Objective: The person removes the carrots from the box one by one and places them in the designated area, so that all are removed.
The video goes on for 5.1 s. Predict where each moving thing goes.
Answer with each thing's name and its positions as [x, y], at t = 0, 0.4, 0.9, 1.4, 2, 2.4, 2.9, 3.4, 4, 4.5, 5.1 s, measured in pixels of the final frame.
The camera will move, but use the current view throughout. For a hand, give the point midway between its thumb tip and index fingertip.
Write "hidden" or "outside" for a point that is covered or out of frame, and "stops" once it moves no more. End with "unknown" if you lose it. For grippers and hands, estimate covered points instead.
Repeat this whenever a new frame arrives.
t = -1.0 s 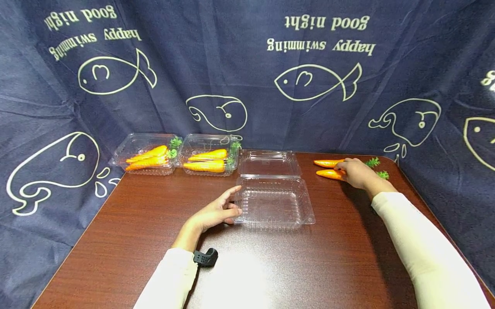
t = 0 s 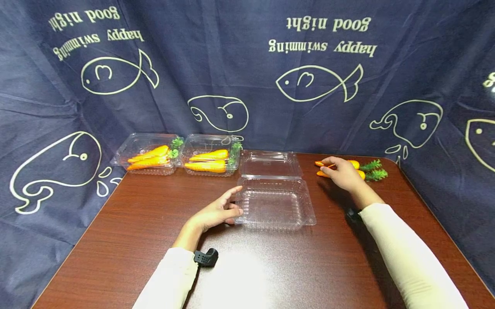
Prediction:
left hand: [247, 199] [245, 198] [246, 196] [247, 192] [246, 191] [247, 191] [248, 190] [235, 166] [226, 148] unknown
right hand: [326, 166] [307, 171] [304, 171] [304, 176] [305, 181] [308, 186] stops

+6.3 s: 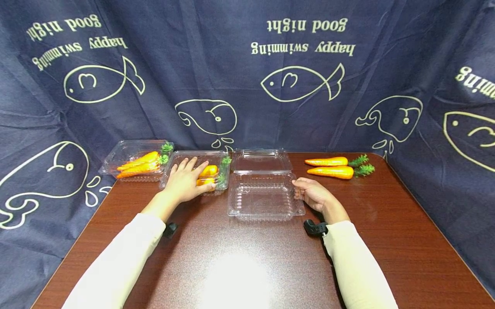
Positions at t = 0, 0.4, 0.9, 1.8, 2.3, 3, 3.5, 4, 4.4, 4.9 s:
empty clear plastic clamshell box: [264, 187] [264, 187] [264, 187] [260, 184] [254, 184] [249, 183] [243, 183] [240, 182] [237, 183] [232, 182]
clear clamshell box with two carrots: [198, 172] [194, 178] [190, 186] [181, 200] [175, 208] [164, 219] [156, 228] [150, 235] [149, 237] [148, 242]
left hand: [214, 174] [212, 181] [209, 189] [201, 205] unknown
right hand: [299, 185] [299, 185] [297, 185] [294, 182] [290, 182] [284, 181] [279, 181] [274, 180] [272, 180] [268, 180]

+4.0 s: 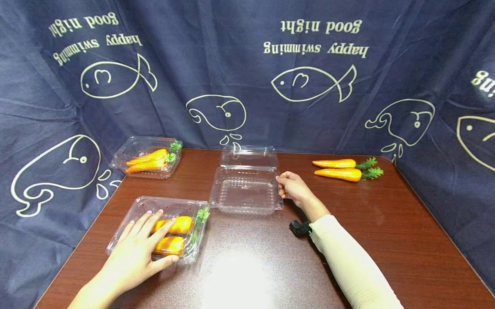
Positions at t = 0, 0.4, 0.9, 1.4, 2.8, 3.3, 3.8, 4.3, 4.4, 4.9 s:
empty clear plastic clamshell box: [247, 181] [245, 181] [240, 181] [231, 181] [211, 180] [207, 181] [202, 181] stops
clear clamshell box with two carrots: [160, 229] [159, 231] [158, 236] [163, 237] [188, 239] [193, 241] [202, 242] [217, 243] [218, 243] [235, 246]
left hand: [180, 241] [179, 243] [179, 249] [186, 249] [212, 252] [217, 254] [226, 254] [237, 257] [238, 257] [248, 261]
right hand: [282, 180] [280, 179] [276, 180] [266, 180] [244, 180] [240, 180] [236, 180] [232, 181] [233, 181] [258, 183]

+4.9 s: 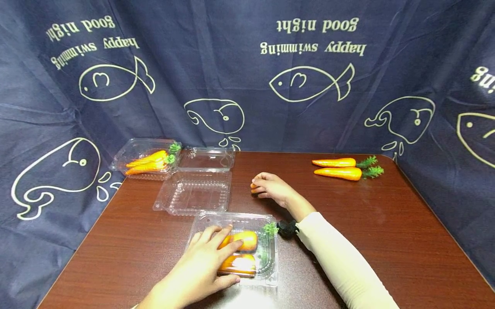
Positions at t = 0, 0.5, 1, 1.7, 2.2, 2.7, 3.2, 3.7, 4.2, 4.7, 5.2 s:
clear clamshell box with two carrots: [233, 247] [253, 249] [268, 245] [275, 233] [277, 216] [276, 210] [277, 204] [277, 202] [274, 200] [270, 197] [274, 198]
left hand: [246, 262] [266, 264] [283, 261] [283, 243] [250, 221] [247, 221] [251, 225] [251, 221] [247, 218] stops
right hand: [256, 183] [277, 200] [293, 218] [303, 208] [304, 194] [302, 186] [300, 181] [302, 177] [318, 186] [312, 204] [315, 210]

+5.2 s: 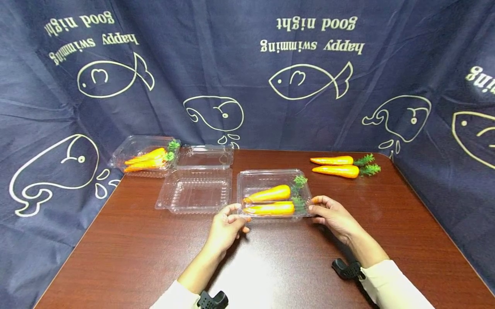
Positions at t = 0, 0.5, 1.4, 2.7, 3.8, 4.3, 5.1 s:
right hand: [313, 207] [313, 213] [312, 213] [314, 208] [316, 212] [316, 205] [322, 191]

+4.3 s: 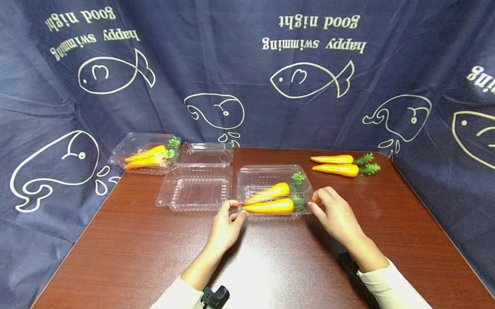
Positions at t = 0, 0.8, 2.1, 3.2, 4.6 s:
right hand: [316, 204] [323, 189] [316, 156] [306, 161] [305, 163]

